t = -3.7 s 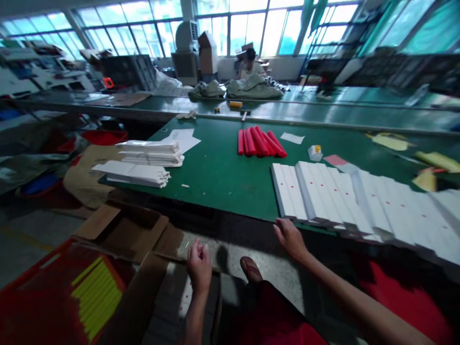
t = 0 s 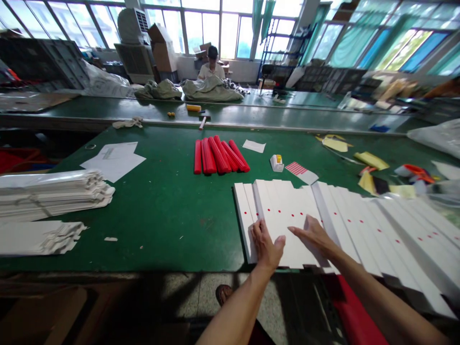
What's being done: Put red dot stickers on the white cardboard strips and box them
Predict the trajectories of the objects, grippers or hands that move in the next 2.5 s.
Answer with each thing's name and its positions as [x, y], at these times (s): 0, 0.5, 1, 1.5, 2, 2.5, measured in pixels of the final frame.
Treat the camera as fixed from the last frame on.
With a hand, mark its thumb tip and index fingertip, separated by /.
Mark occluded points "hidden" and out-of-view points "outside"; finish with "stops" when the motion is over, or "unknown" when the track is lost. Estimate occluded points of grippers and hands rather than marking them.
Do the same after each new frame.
bunch of white red-dotted cardboard strips: [284, 220] [290, 223] [280, 222] [285, 223] [278, 256] hidden
left hand: [280, 238]/[264, 219] [274, 240]/[260, 223] [274, 240]/[258, 223] [267, 232]/[256, 219] [264, 277]/[248, 243] unknown

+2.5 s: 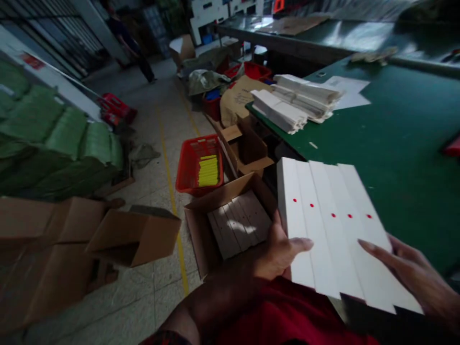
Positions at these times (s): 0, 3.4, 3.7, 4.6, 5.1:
bunch of white red-dotted cardboard strips: [334, 230] [230, 233] [229, 233] [230, 234] [230, 229]
left hand: [319, 245]/[296, 210] [216, 232]/[209, 236] [216, 232]/[209, 235] [219, 233]/[212, 236] [229, 231]/[219, 227]
right hand: [362, 241]/[356, 232] [234, 227]/[243, 230] [233, 226]/[242, 230] unknown

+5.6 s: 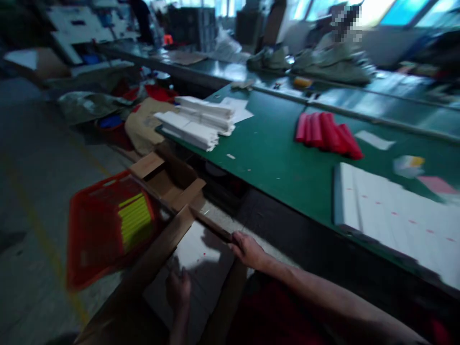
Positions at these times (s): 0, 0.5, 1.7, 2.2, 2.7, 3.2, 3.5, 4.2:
bunch of white red-dotted cardboard strips: [374, 203] [387, 205] [366, 209] [339, 221] [239, 283] [176, 310] [180, 280] [193, 262]
large open brown carton: [188, 278] [184, 297] stops
left hand: [184, 267]/[179, 265] [314, 209]/[307, 194] [331, 215]/[305, 202] [332, 240]/[288, 213] [245, 313]/[212, 267] [190, 328]/[182, 311] [192, 296]/[185, 289] [208, 281]/[191, 282]
right hand: [232, 246]/[233, 244] [385, 215]/[414, 221] [379, 214]/[374, 214] unknown

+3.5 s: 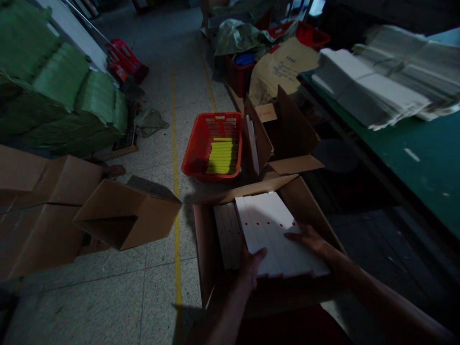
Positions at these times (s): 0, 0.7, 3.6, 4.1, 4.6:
bunch of white red-dotted cardboard strips: [272, 233] [264, 223] hidden hidden hidden

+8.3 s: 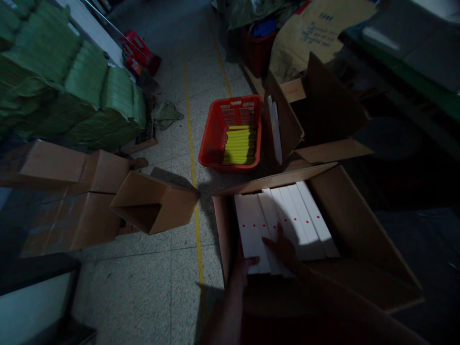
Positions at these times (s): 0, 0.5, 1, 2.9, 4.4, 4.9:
large open brown carton: [298, 240] [298, 240] [298, 240] [285, 236] [284, 238] [274, 231]

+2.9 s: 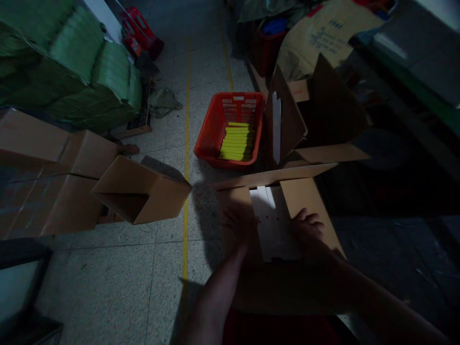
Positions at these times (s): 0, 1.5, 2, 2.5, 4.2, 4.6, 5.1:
large open brown carton: [277, 235] [277, 236] [267, 228] stops
left hand: [255, 218]/[235, 208] [217, 230]/[214, 239] unknown

